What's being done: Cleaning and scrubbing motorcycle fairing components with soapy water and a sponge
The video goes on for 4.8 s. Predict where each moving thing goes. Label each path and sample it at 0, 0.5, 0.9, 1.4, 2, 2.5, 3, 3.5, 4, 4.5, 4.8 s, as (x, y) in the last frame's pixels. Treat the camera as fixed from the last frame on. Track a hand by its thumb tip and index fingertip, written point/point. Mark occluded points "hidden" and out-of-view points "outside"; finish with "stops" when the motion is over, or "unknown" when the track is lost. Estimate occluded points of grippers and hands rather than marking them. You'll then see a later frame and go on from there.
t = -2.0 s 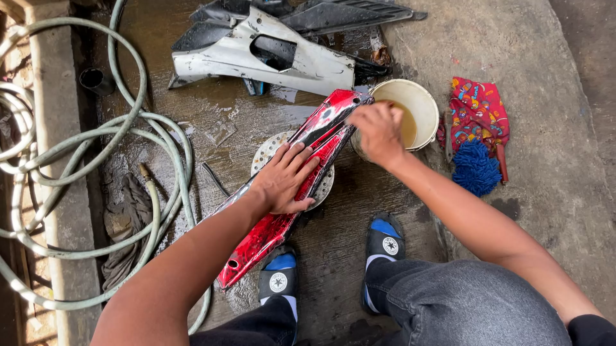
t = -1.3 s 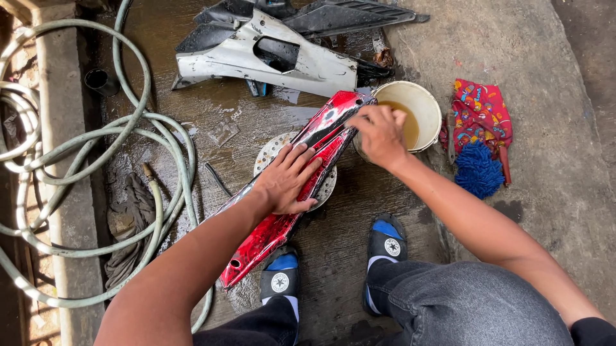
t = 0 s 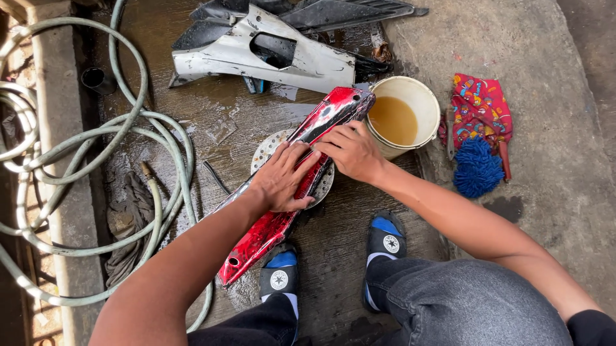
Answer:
red motorcycle fairing panel: (287, 185) (284, 187) (283, 186) (284, 186) (284, 186) (276, 191) (280, 184) stops
left hand: (310, 200)/(317, 150) (310, 200)/(319, 161) (309, 200)/(318, 162) (310, 200)/(315, 157) (310, 198)/(314, 156) (311, 198)/(316, 156) (315, 192)/(319, 152) stops
right hand: (322, 145)/(316, 146) (363, 118)/(346, 119) (343, 136)/(327, 139) (359, 127)/(342, 125) (348, 131)/(334, 129) (343, 138)/(331, 133) (344, 128)/(332, 126) (333, 140)/(323, 141) (333, 141)/(322, 141) (334, 143)/(323, 142) (354, 128)/(344, 123)

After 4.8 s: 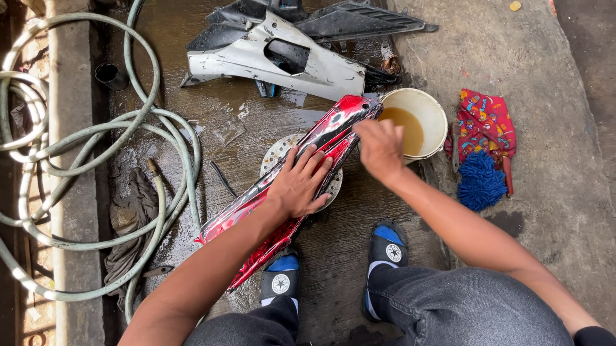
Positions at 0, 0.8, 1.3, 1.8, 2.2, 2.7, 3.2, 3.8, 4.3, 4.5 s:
small reddish scrubbing stick: hidden hidden hidden hidden (343, 158) (332, 177) (330, 177) (330, 177) (331, 174) (326, 169)
left hand: (327, 195)/(329, 159) (327, 194)/(328, 159) (327, 194)/(329, 158) (331, 195)/(329, 150) (326, 182)/(331, 157) (320, 176)/(319, 164) (319, 177)/(319, 165) (319, 178)/(317, 166) (319, 174)/(317, 162) (320, 174)/(316, 160)
right hand: (363, 135)/(354, 130) (340, 148)/(332, 147) (349, 144)/(340, 140) (331, 156)/(327, 161) (406, 104)/(402, 104) (396, 98)/(388, 100) (405, 116)/(407, 121) (320, 153)/(307, 136) (365, 97)/(378, 78) (330, 170)/(327, 166)

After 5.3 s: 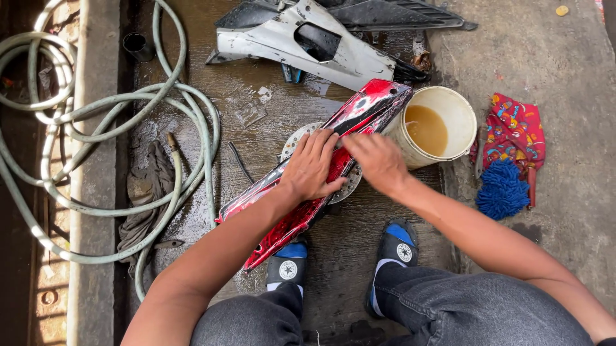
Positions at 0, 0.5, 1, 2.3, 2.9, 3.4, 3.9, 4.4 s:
small reddish scrubbing stick: (369, 131) (383, 113) (370, 131) hidden hidden hidden hidden hidden
right hand: (362, 146)/(344, 139) (375, 125)/(364, 121) (356, 144)/(345, 138) (361, 138)/(348, 136) (387, 119)/(376, 114) (390, 118)/(378, 111) (389, 96)/(377, 92) (396, 85)/(379, 79)

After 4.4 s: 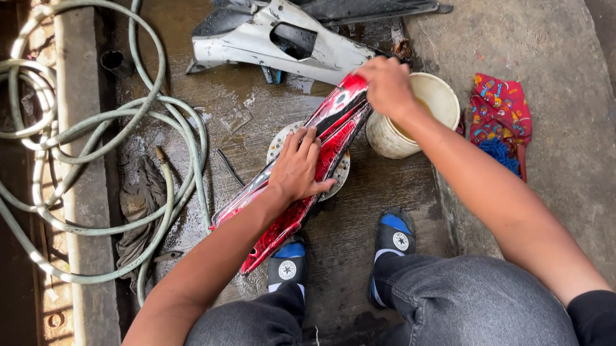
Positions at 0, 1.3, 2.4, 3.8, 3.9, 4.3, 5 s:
red motorcycle fairing panel: (296, 173) (303, 170) (296, 148) (317, 159) stops
pale green garden hose: (169, 178) (169, 178) (169, 178) (169, 178) (169, 178) (166, 203) (223, 187)
small reddish scrubbing stick: hidden hidden (418, 127) (479, 155) stops
left hand: (332, 181)/(317, 138) (334, 183)/(316, 139) (315, 182)/(322, 134) (146, 173)/(137, 167) (175, 193)/(165, 188) (179, 211)/(174, 207) (206, 194)/(205, 188)
right hand: (374, 79)/(357, 75) (371, 107)/(364, 109) (412, 120)/(412, 108) unknown

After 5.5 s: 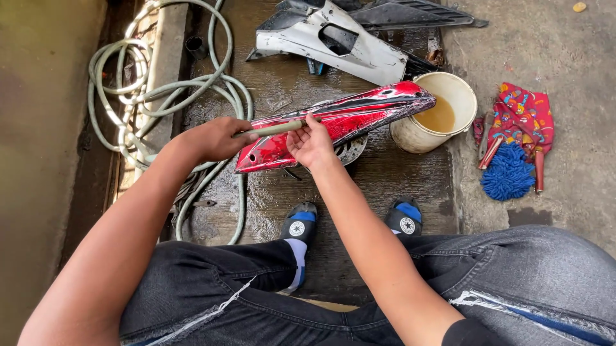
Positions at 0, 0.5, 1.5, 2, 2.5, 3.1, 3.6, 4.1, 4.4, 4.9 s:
red motorcycle fairing panel: (334, 125) (334, 125) (334, 125) (334, 125) (334, 125) (334, 125) (334, 125) (334, 125) (324, 121) (318, 118)
pale green garden hose: (269, 130) (273, 123) (317, 96) (335, 88) (353, 85) (378, 65) (331, 83) (266, 107) (241, 115) (202, 124)
left hand: (251, 139)/(248, 144) (255, 130)/(255, 137) (294, 101)/(284, 115) (313, 91)/(298, 107) (335, 85)/(318, 101) (349, 68)/(336, 83) (313, 87)/(298, 100) (257, 112)/(247, 125) (236, 123)/(230, 133) (209, 128)/(200, 135)
right hand: (311, 112)/(302, 123) (318, 110)/(303, 112) (356, 96)/(340, 97) (375, 91)/(359, 91) (392, 95)/(378, 89) (361, 105)/(357, 102) (409, 110)/(416, 103) (332, 128)/(340, 109) (342, 121)/(350, 102) (291, 150)/(293, 126)

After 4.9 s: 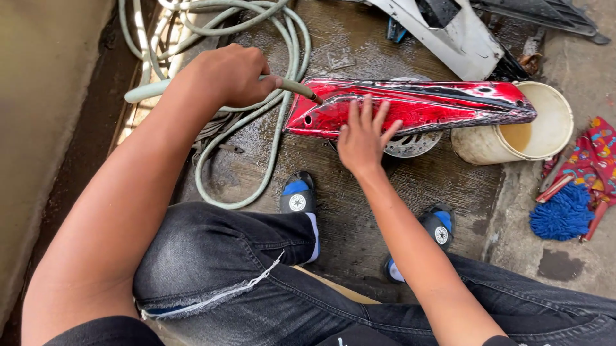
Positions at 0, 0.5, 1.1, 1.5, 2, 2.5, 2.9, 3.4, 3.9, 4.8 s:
red motorcycle fairing panel: (404, 108) (395, 107) (398, 105) (398, 106) (399, 107) (397, 107) (394, 108) (400, 109) (393, 117) (379, 119)
pale green garden hose: (287, 85) (266, 89) (264, 75) (268, 64) (297, 66) (285, 81) (269, 86) (285, 86) (349, 82) (423, 59)
left hand: (274, 81)/(258, 85) (263, 89)/(234, 96) (254, 71)/(230, 80) (261, 61)/(235, 66) (297, 67)/(262, 69) (291, 88)/(252, 83) (257, 94)/(240, 83) (288, 100)/(258, 87) (342, 86)/(322, 78) (413, 61)/(389, 71)
right hand: (345, 128)/(355, 101) (348, 114)/(358, 88) (342, 118)/(351, 92) (347, 115)/(356, 90) (409, 99)/(422, 81) (406, 100)/(418, 83) (408, 101)/(420, 82) (416, 103)/(426, 86) (428, 107)/(433, 92) (493, 125)/(519, 107)

